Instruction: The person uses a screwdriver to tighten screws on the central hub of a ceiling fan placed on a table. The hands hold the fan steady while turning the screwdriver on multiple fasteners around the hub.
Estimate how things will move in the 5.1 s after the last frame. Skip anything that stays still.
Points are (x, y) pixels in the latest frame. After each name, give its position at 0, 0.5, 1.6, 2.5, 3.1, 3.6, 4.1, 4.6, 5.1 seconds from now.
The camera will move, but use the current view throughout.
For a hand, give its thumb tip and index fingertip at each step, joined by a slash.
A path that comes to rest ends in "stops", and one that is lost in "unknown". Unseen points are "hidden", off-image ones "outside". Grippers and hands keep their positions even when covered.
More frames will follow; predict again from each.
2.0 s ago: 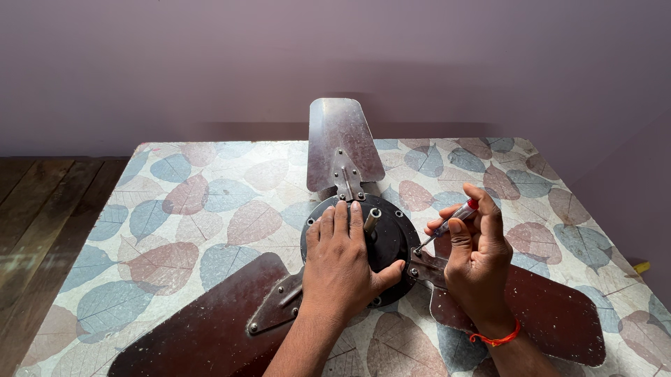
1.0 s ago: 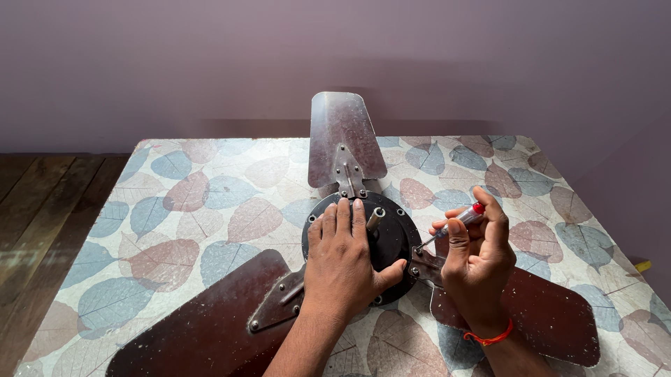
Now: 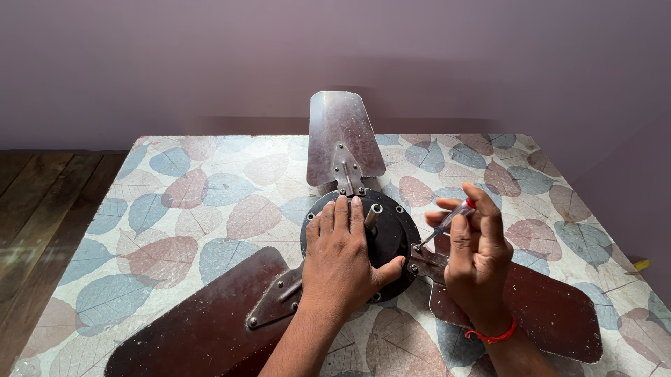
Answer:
clear screwdriver with red cap: (449, 221) (447, 222) (444, 229) stops
right hand: (459, 218)/(466, 187) (446, 219)/(466, 192) (453, 231)/(458, 190) (437, 226)/(453, 193) (445, 227)/(450, 193) (429, 228)/(449, 196) (426, 225)/(446, 197) (426, 226)/(449, 196) (419, 228)/(450, 197)

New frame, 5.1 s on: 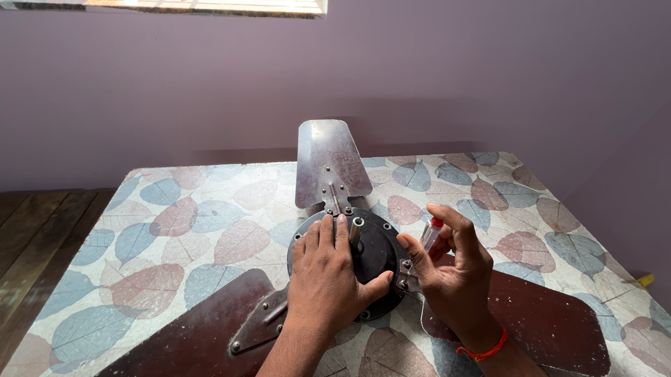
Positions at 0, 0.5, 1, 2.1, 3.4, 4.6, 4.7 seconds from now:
right hand: (405, 240)/(433, 207) (417, 236)/(430, 206) (425, 232)/(433, 204) (429, 231)/(428, 199) (424, 231)/(430, 206) (411, 239)/(426, 208) (407, 236)/(426, 204)

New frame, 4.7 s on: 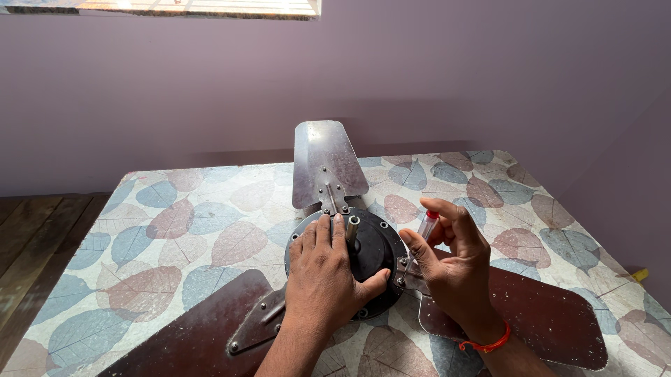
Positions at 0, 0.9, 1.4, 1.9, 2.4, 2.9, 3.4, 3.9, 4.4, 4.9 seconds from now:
right hand: (403, 235)/(421, 202) (405, 238)/(418, 199) (405, 238)/(416, 199) (414, 238)/(420, 196) (421, 232)/(424, 200) (416, 232)/(424, 202) (411, 234)/(426, 206) (429, 230)/(425, 204) (419, 230)/(427, 202) (416, 230)/(426, 203)

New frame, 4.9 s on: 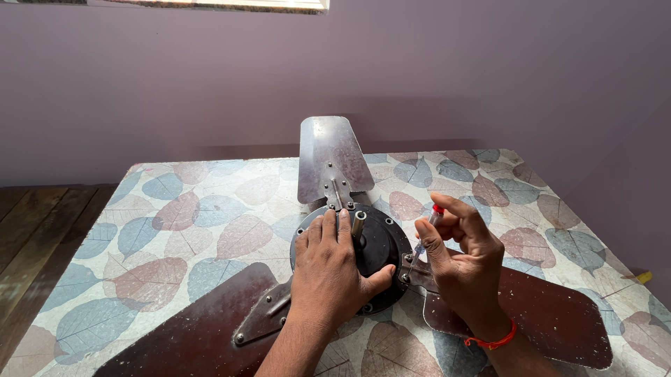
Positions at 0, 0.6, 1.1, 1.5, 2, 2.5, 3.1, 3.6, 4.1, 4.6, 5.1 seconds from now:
clear screwdriver with red cap: (426, 234) (422, 231) (422, 232) (422, 232) (429, 232) (431, 236) (377, 170) (397, 178) (418, 190) (420, 195) (419, 213)
left hand: (393, 273)/(340, 213) (391, 272)/(338, 214) (390, 273)/(339, 215) (389, 273)/(338, 214) (387, 274)/(337, 215) (393, 276)/(340, 216) (396, 285)/(345, 220) (369, 301)/(364, 215) (395, 271)/(361, 211) (390, 279)/(367, 213) (381, 284)/(378, 224)
right hand: (422, 227)/(432, 199) (430, 230)/(431, 197) (421, 231)/(426, 201) (421, 230)/(427, 199) (416, 232)/(433, 202) (422, 244)/(426, 208) (378, 164)/(375, 132) (394, 174)/(391, 142) (419, 187)/(422, 157) (417, 193)/(423, 166) (412, 203)/(417, 203)

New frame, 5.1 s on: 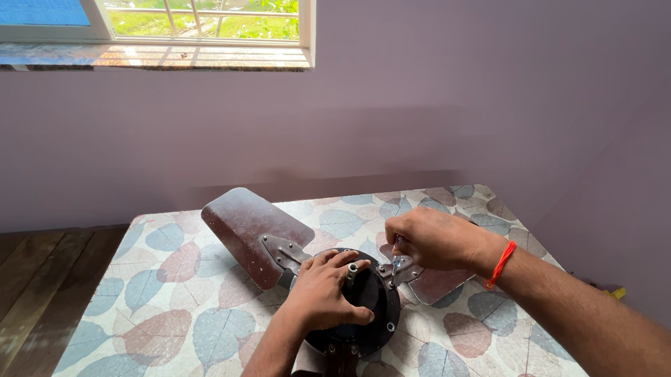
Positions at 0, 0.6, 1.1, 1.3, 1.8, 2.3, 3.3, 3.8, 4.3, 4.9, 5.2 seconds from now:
three-blade ceiling fan: (344, 302) (340, 326) (335, 332) (336, 331) (334, 332) (333, 331) (341, 329) (339, 326) (328, 311) (336, 320) (336, 321)
clear screwdriver with red cap: (398, 257) (408, 326) (403, 331) (399, 332) (400, 335) (394, 337) (402, 323) (404, 319) (395, 294) (395, 294) (403, 300)
left hand: (369, 322)/(365, 264) (348, 313)/(373, 300) (369, 319)/(348, 282) (365, 314)/(348, 281) (367, 319)/(346, 284) (367, 322)/(347, 285) (373, 313)/(331, 275) (352, 300)/(334, 286) (337, 286)/(320, 277) (350, 296)/(331, 283) (350, 298)/(333, 286)
right hand: (392, 247)/(397, 247) (405, 319)/(414, 316) (415, 323)/(409, 322) (419, 324)/(421, 320) (421, 330)/(413, 318) (396, 327)/(406, 316) (397, 346)/(394, 317) (400, 323)/(401, 291) (391, 297)/(392, 264) (391, 298)/(388, 262) (402, 308)/(402, 272)

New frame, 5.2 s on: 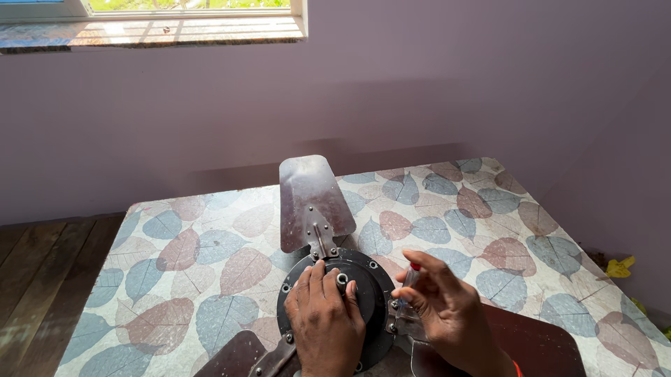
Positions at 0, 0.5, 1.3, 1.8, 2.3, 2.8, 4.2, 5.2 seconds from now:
clear screwdriver with red cap: (406, 287) (406, 298) (407, 296) (408, 300) (407, 298) (407, 297) (407, 297) (388, 293)
right hand: (405, 295)/(404, 257) (412, 299)/(408, 271) (416, 301)/(413, 273) (405, 299)/(413, 272) (412, 300)/(412, 273) (414, 296)/(411, 271) (414, 298)/(414, 266) (382, 319)/(398, 318)

